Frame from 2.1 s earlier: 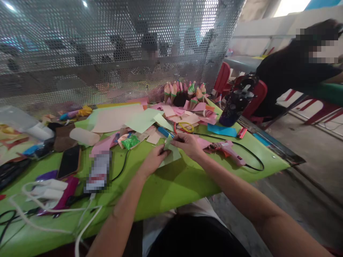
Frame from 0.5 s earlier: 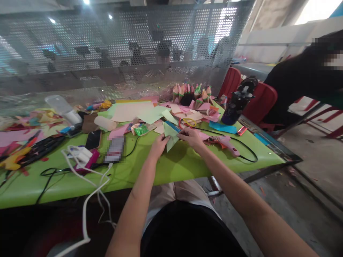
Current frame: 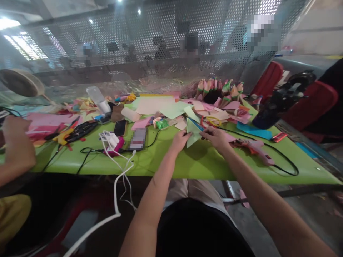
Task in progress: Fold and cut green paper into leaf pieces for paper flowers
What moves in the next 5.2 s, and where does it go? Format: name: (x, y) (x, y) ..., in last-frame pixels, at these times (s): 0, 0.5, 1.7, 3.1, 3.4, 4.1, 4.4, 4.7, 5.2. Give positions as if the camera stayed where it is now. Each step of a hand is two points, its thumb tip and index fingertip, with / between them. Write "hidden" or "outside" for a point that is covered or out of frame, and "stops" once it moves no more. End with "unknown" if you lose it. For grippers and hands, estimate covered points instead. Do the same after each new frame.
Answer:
right hand: (198, 133)/(202, 137) (199, 132)/(201, 135) (200, 133)/(200, 132) (202, 134)/(197, 130) (202, 135)/(196, 133) (200, 134)/(194, 132) (201, 131)/(200, 132) (202, 130)/(200, 132) (200, 131)/(200, 135)

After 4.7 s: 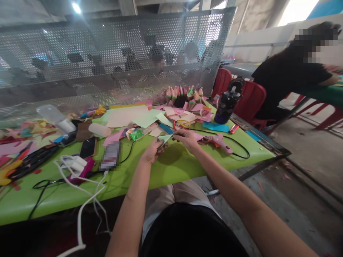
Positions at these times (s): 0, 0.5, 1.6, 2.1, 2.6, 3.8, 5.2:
small folded green paper: (165, 139) (165, 140) (164, 141) (168, 138) (167, 143) (169, 135) (174, 133)
left hand: (167, 141)/(167, 138) (169, 141)/(168, 137) (168, 140)/(165, 141) (168, 139)/(167, 144) (165, 138)/(164, 143) (170, 140)/(166, 147) (169, 141)/(167, 144)
right hand: (173, 136)/(172, 138) (171, 137)/(173, 141) (170, 141)/(172, 140) (168, 141)/(173, 141) (167, 145)/(174, 145) (168, 141)/(174, 142) (170, 139)/(174, 139)

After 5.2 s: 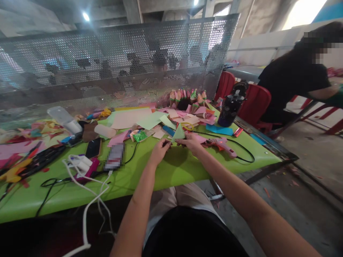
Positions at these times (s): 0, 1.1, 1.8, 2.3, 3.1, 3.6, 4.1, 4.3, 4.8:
small folded green paper: (178, 135) (174, 139) (163, 136) (161, 134) (160, 135) (162, 136) (163, 137) (163, 137) (165, 139)
red-handled scissors: (183, 128) (183, 128) (181, 128) (188, 123) (185, 143) (184, 143) stops
left hand: (173, 142)/(171, 146) (173, 144)/(172, 145) (163, 137)/(162, 140) (161, 136)/(160, 138) (161, 136)/(159, 139) (163, 137)/(160, 140) (163, 137)/(161, 140) (163, 138)/(161, 140) (166, 140)/(163, 143)
right hand: (174, 141)/(178, 141) (172, 141)/(174, 141) (182, 128)/(181, 124) (187, 125)/(184, 120) (178, 148)/(179, 144) (177, 148)/(177, 145) stops

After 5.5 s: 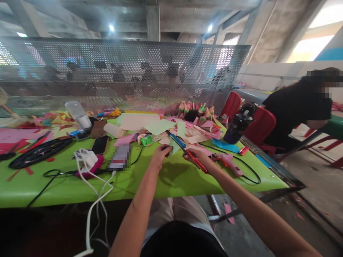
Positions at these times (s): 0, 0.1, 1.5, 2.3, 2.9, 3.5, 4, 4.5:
small folded green paper: (174, 147) (174, 147) (176, 147) (178, 147) (180, 147) (178, 146) (176, 143) (180, 143)
red-handled scissors: (190, 156) (190, 156) (187, 141) (189, 141) stops
right hand: (183, 156)/(185, 158) (183, 156)/(185, 159) (179, 144)/(178, 143) (179, 145)/(180, 144) (184, 141)/(185, 143) (182, 142)/(184, 144) (174, 148)/(178, 151) (174, 149)/(176, 149)

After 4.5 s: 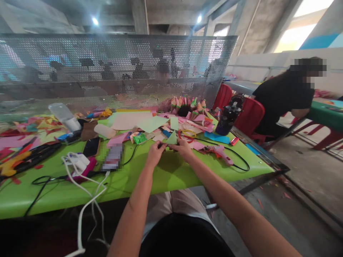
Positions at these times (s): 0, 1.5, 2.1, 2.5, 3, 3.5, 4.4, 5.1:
small folded green paper: (172, 139) (158, 138) (140, 142) (141, 144) stops
light green paper sheet: (152, 124) (152, 124) (151, 125) (158, 137) (172, 160) (170, 161) (172, 159) (173, 159)
left hand: (168, 143)/(164, 148) (158, 143)/(158, 146) (140, 146)/(136, 140) unknown
right hand: (167, 145)/(169, 146) (172, 140)/(171, 144) (153, 138)/(147, 137) (171, 149)/(167, 145) (196, 169)/(183, 160) (196, 167)/(189, 166) (190, 162)/(185, 159) (191, 162)/(187, 161)

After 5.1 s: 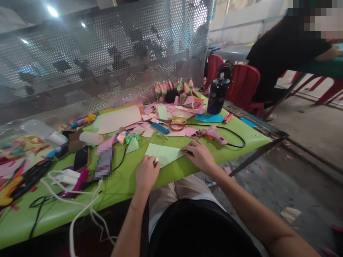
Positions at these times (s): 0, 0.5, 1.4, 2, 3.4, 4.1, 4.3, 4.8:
left hand: (156, 162)/(156, 166) (156, 162)/(156, 166) (159, 165)/(171, 154) (163, 162)/(167, 152) (175, 166)/(178, 155) (176, 166)/(177, 153) (176, 167)/(177, 153) (164, 173)/(163, 157)
right hand: (184, 152)/(180, 152) (184, 151)/(181, 152) (186, 150)/(183, 149) (185, 150)/(180, 149) (190, 148)/(183, 147) (189, 158)/(183, 152) stops

